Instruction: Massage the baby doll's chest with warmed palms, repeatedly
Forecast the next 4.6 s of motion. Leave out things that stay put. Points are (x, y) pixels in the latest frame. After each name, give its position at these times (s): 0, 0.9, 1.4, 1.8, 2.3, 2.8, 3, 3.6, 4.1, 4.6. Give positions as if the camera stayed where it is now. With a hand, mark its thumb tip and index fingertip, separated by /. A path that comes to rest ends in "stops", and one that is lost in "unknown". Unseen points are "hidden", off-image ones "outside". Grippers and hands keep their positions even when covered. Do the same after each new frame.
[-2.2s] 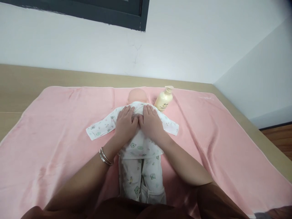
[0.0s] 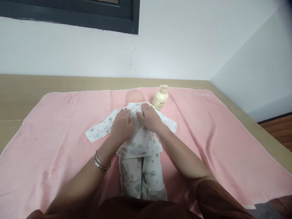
left hand: (132, 117)/(131, 110) (131, 115)/(132, 108) (131, 115)/(132, 108) (131, 115)/(132, 108) (131, 115)/(131, 108) (129, 114)/(128, 107) (128, 113)/(127, 107) (130, 113)/(130, 108) (133, 116)/(131, 108) (131, 114)/(129, 107)
right hand: (138, 113)/(141, 105) (136, 117)/(138, 114) (136, 115)/(139, 107) (136, 115)/(139, 107) (136, 115)/(139, 106) (138, 112)/(143, 104) (136, 116)/(140, 106) (135, 118)/(139, 108) (137, 115)/(140, 105) (137, 114)/(140, 104)

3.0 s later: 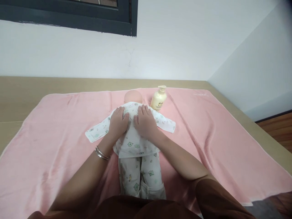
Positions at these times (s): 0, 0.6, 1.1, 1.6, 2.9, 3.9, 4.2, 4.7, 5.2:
left hand: (127, 113)/(126, 108) (129, 114)/(129, 109) (132, 116)/(130, 109) (130, 114)/(128, 108) (128, 114)/(128, 108) (126, 112)/(127, 108) (123, 112)/(125, 108) (106, 105)/(108, 99) (106, 104)/(108, 99)
right hand: (135, 117)/(139, 107) (134, 119)/(137, 108) (136, 115)/(139, 106) (136, 115)/(139, 105) (134, 118)/(137, 108) (133, 120)/(136, 109) (140, 110)/(140, 104) (129, 120)/(129, 108) (130, 119)/(131, 108)

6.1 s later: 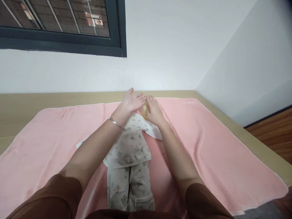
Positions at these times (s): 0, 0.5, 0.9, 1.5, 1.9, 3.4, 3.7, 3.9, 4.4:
pale yellow lotion pump bottle: (145, 109) (144, 109) (143, 110) (142, 111) (133, 114) stops
left hand: (134, 89)/(142, 94) (125, 93)/(136, 95) (98, 100)/(111, 94) (98, 108)/(110, 103) (107, 109)/(122, 105) unknown
right hand: (149, 110)/(147, 96) (146, 107)/(144, 99) (144, 108)/(144, 99) (142, 110)/(142, 103) (126, 110)/(128, 99) (80, 170)/(98, 117) (113, 146)/(111, 106) (134, 130)/(126, 98) (117, 138)/(112, 105)

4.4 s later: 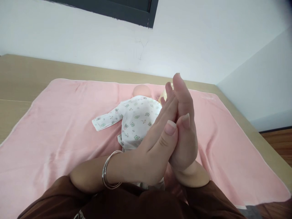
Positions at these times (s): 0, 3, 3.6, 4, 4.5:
left hand: (171, 122)/(184, 90) (144, 119)/(172, 104) (134, 106)/(138, 101) stops
right hand: (176, 121)/(175, 77) (165, 98)/(164, 72) (142, 110)/(138, 102) (139, 116)/(138, 106) (138, 116)/(136, 105)

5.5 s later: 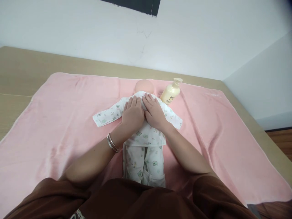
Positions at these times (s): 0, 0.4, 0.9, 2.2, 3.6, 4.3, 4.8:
right hand: (146, 110)/(141, 98) (145, 104)/(145, 96) (144, 110)/(144, 100) (147, 109)/(149, 106) (146, 102)/(148, 96) (148, 103)/(147, 96) (148, 104)/(147, 96)

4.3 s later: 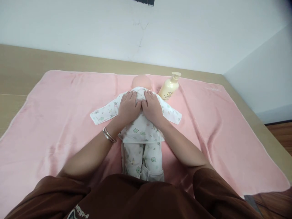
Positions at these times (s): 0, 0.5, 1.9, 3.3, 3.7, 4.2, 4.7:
left hand: (139, 101)/(136, 93) (139, 101)/(136, 93) (138, 99)/(135, 98) (139, 99)/(137, 93) (141, 104)/(138, 97) (139, 103)/(138, 101) (139, 102)/(136, 101)
right hand: (145, 100)/(145, 92) (145, 100)/(144, 92) (144, 102)/(146, 107) (143, 100)/(145, 92) (144, 100)/(145, 94) (144, 100)/(147, 93) (143, 101)/(146, 95)

